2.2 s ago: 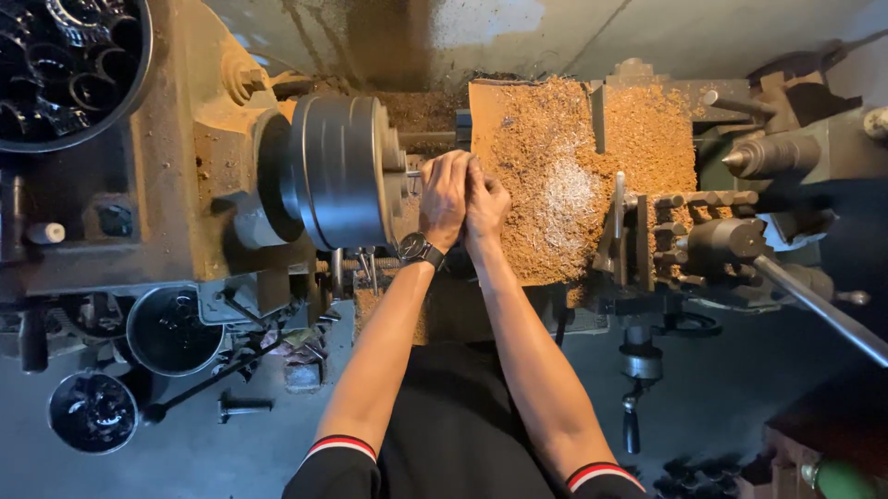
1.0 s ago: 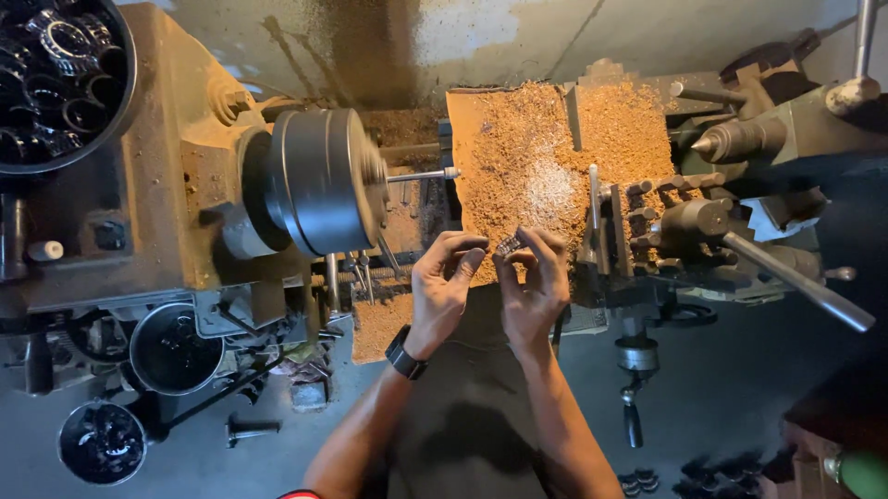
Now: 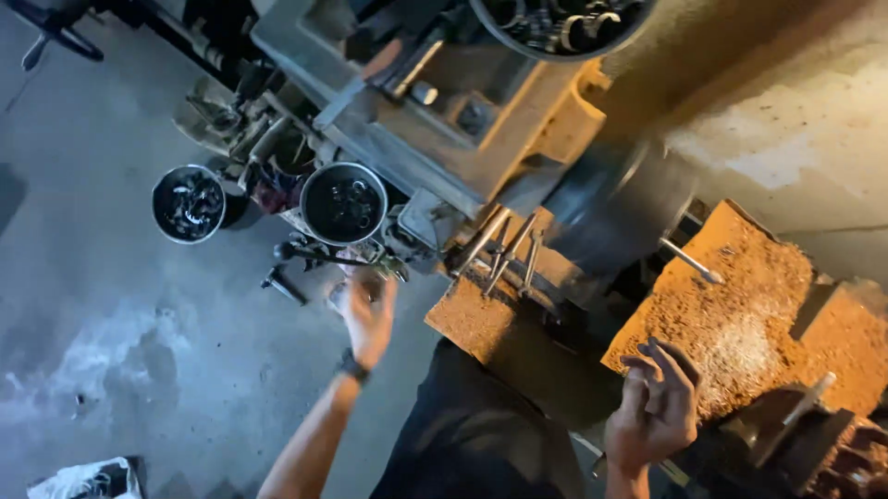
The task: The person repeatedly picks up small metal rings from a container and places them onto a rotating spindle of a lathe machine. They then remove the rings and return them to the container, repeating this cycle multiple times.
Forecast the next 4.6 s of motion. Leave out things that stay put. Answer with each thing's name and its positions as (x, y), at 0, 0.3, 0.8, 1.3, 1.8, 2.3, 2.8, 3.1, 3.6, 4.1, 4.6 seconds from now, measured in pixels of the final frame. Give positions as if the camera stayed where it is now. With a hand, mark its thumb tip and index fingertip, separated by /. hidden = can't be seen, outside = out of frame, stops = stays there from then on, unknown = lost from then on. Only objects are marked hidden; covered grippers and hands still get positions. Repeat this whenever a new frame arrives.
small metal bearing cage ring: hidden hidden hidden hidden hidden (620, 345) (608, 327) (616, 270) (620, 255) (624, 249) hidden
dark metal holder sleeve: (632, 350) (616, 343) (592, 331) (615, 338) (608, 336) (619, 347) (616, 330) (622, 273) hidden hidden hidden
left hand: (392, 281)/(381, 272) (312, 221)/(298, 216) (308, 76)/(299, 54) outside (470, 71)/(467, 44) (606, 361)/(613, 316) (608, 341)/(619, 327) (622, 291)/(625, 254) (623, 256)/(632, 241) (625, 250)/(632, 235) (627, 254)/(637, 235)
right hand: (648, 367)/(658, 348) (599, 338)/(601, 320) (605, 330)/(600, 321) (633, 334)/(625, 330) (619, 335)/(611, 329) (629, 347)/(625, 339) (612, 336)/(612, 321) (635, 274)/(632, 266) (614, 260)/(609, 251) (618, 254)/(606, 252) (619, 253)/(604, 252)

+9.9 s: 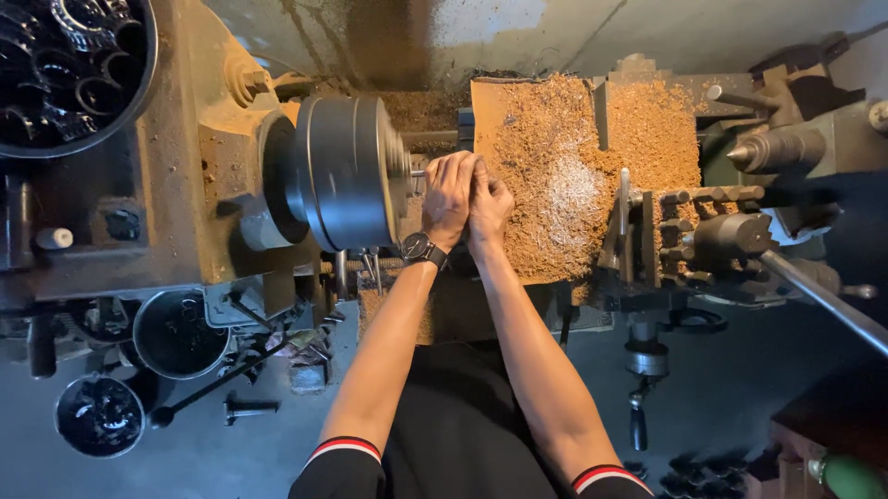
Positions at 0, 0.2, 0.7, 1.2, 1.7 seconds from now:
right hand: (481, 166)/(469, 182) (482, 172)/(472, 167) stops

